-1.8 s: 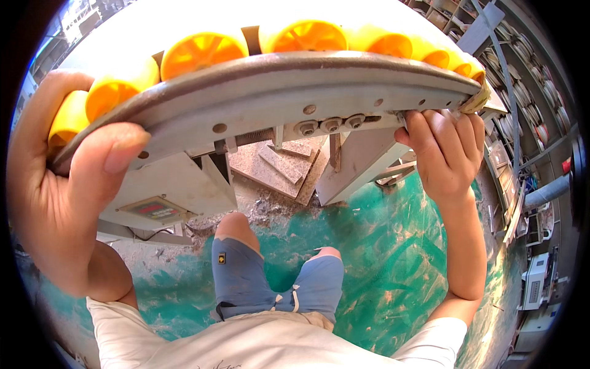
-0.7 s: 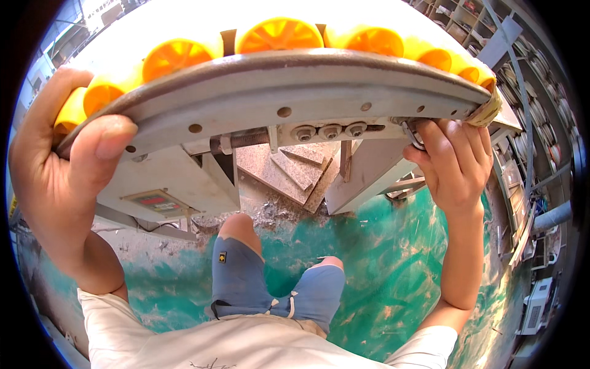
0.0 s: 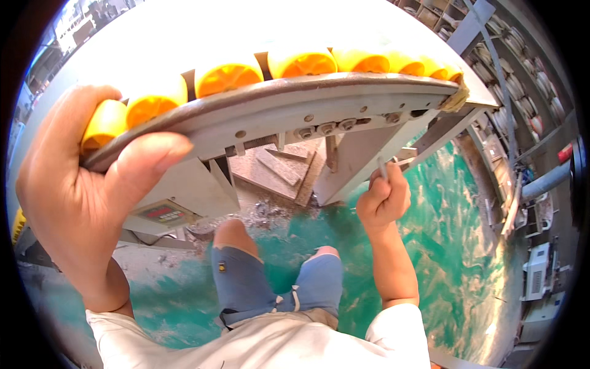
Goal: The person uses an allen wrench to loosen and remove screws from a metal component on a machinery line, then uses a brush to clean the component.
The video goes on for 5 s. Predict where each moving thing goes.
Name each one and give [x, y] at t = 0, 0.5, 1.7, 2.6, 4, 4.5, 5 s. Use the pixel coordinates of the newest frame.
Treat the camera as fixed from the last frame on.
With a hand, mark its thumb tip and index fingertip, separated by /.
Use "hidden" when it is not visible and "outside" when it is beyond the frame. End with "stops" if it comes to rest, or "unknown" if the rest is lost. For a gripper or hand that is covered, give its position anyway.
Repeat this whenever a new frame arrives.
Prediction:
silver allen wrench: [383, 170] [398, 127] [359, 132] [396, 125] [350, 203] [397, 123] [405, 127]
left hand: [179, 151]/[114, 103] [153, 125]/[102, 104] [162, 109]/[105, 99] [144, 128]/[101, 104] [154, 110]/[102, 103] [134, 127]/[103, 95] [126, 134]/[87, 97]
right hand: [376, 174]/[379, 165] [392, 135]/[403, 129] [410, 115]/[394, 120] [394, 136]/[403, 132] [366, 171]/[354, 178] [394, 133]/[407, 130] [391, 126]/[409, 126]

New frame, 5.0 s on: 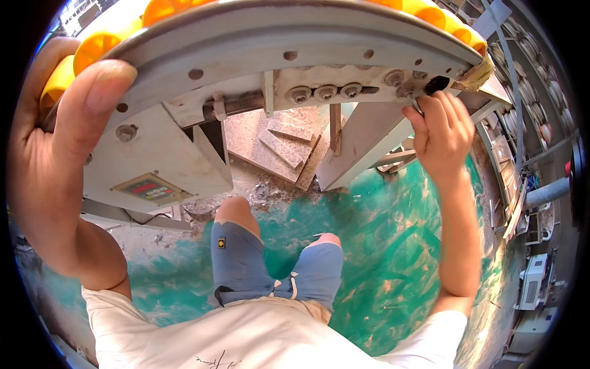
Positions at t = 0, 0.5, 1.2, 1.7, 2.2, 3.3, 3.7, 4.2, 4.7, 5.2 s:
silver allen wrench: [417, 106] [359, 110] [408, 101] [410, 99] [411, 101] [397, 121] [392, 124] [434, 95] [428, 80] [423, 78]
left hand: [107, 98]/[75, 66] [121, 59]/[90, 58] [121, 76]/[94, 62] [104, 102]/[71, 69] [109, 93]/[73, 59] [147, 53]/[111, 53] [145, 64]/[101, 57] [108, 86]/[92, 65] [99, 103]/[73, 77] [105, 84]/[81, 66]
right hand: [402, 104]/[421, 106] [408, 83]/[397, 88] [408, 114]/[412, 112] [413, 113]/[423, 104] [406, 116]/[422, 101] [428, 103]/[398, 114] [423, 108]/[399, 116] [427, 107]/[437, 103] [428, 91]/[439, 84] [420, 82]/[426, 90]

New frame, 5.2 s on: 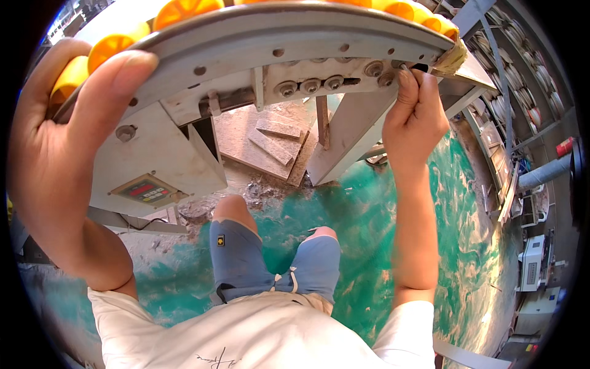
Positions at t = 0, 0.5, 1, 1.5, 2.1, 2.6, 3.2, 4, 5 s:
silver allen wrench: [405, 69] [367, 102] [410, 82] [409, 75] [413, 75] [409, 74] [415, 79] [409, 68] [390, 87]
left hand: [110, 83]/[82, 69] [141, 56]/[108, 55] [107, 85]/[79, 74] [154, 37]/[111, 60] [156, 34]/[116, 54] [156, 31]/[111, 59] [170, 66]/[126, 69] [183, 55]/[133, 52] [121, 74]/[92, 52]
right hand: [402, 72]/[408, 79] [415, 69]/[398, 65] [405, 89]/[411, 85] [404, 85]/[418, 71] [403, 81]/[415, 76] [402, 77]/[416, 70] [409, 77]/[415, 86] [425, 71]/[392, 86] [385, 98]/[389, 91]

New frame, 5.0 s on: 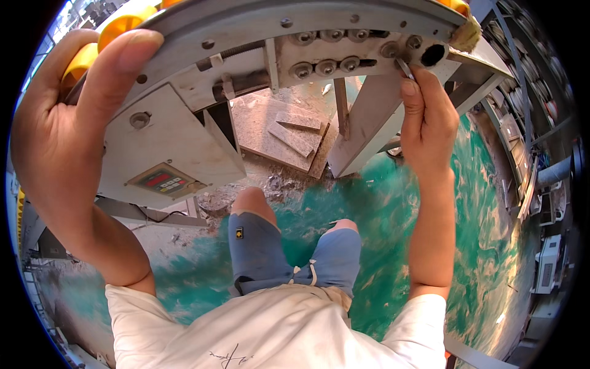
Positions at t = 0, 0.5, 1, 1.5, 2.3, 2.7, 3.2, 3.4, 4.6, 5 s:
silver allen wrench: [406, 70] [405, 69] [407, 69] [411, 72] [398, 59] [403, 82] [385, 51] [389, 53] [377, 46] [367, 50]
left hand: [127, 65]/[99, 50] [129, 68]/[100, 52] [137, 73]/[106, 57] [131, 73]/[102, 58] [152, 52]/[114, 51] [155, 58]/[111, 50] [149, 61]/[113, 46] [142, 63]/[109, 45] [169, 61]/[134, 42] [166, 54]/[124, 39]
right hand: [402, 82]/[405, 74] [403, 80]/[410, 64] [402, 79]/[412, 62] [394, 73]/[420, 68] [406, 68]/[374, 86] [402, 89]/[400, 81] [384, 64]/[388, 43] [390, 62]/[394, 42] [384, 58]/[364, 70] [357, 63]/[368, 47]

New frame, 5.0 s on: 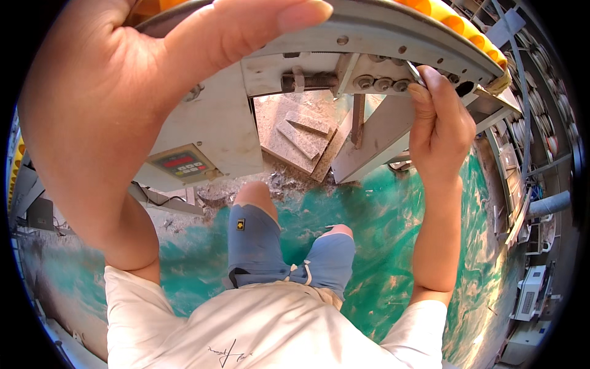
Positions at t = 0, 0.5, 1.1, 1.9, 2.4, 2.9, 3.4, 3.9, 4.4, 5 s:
silver allen wrench: [416, 74] [414, 77] [416, 79] [417, 78] [419, 79] [423, 83] [417, 81] [421, 75] [425, 69] [404, 88]
left hand: [254, 23]/outside [210, 22]/outside [191, 51]/outside [171, 64]/outside [158, 119]/outside [51, 138]/[39, 83] [73, 157]/[50, 104] [84, 133]/[58, 105] [94, 107]/[64, 65] [78, 120]/[54, 76]
right hand: [405, 82]/[418, 71] [424, 91]/[420, 64] [413, 86]/[426, 72] [411, 83]/[424, 72] [403, 86]/[411, 79] [410, 86]/[412, 76] [413, 81]/[403, 85] [426, 80]/[401, 94] [439, 74]/[403, 77] [406, 101]/[395, 91]

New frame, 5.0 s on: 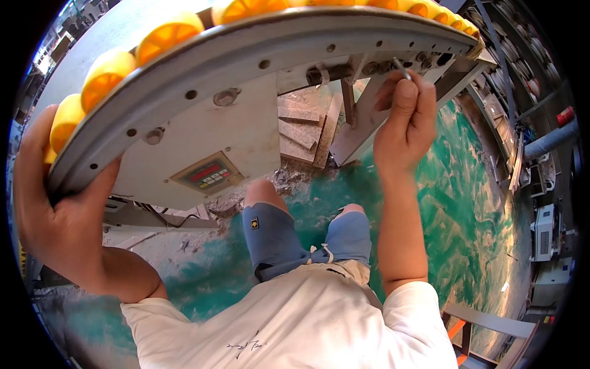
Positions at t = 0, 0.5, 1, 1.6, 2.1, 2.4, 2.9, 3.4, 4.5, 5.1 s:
silver allen wrench: [402, 69] [400, 59] [406, 61] hidden hidden hidden [404, 65] [392, 82] [396, 79] [401, 79]
left hand: [96, 148]/[61, 103] [86, 152]/[49, 120] [80, 168]/[53, 149] [80, 176]/[49, 155] [80, 173]/[47, 151] [94, 155]/[61, 126] [98, 155]/[56, 100] [84, 165]/[43, 130] [81, 176]/[44, 155] [100, 165]/[72, 136]
right hand: [407, 80]/[394, 72] [391, 64]/[398, 57] [403, 70]/[405, 52] [396, 65]/[400, 62] [394, 57]/[393, 67] [406, 57]/[390, 76] [407, 72]/[392, 70] [389, 88]/[395, 81] [398, 82]/[385, 95] [402, 80]/[384, 96]

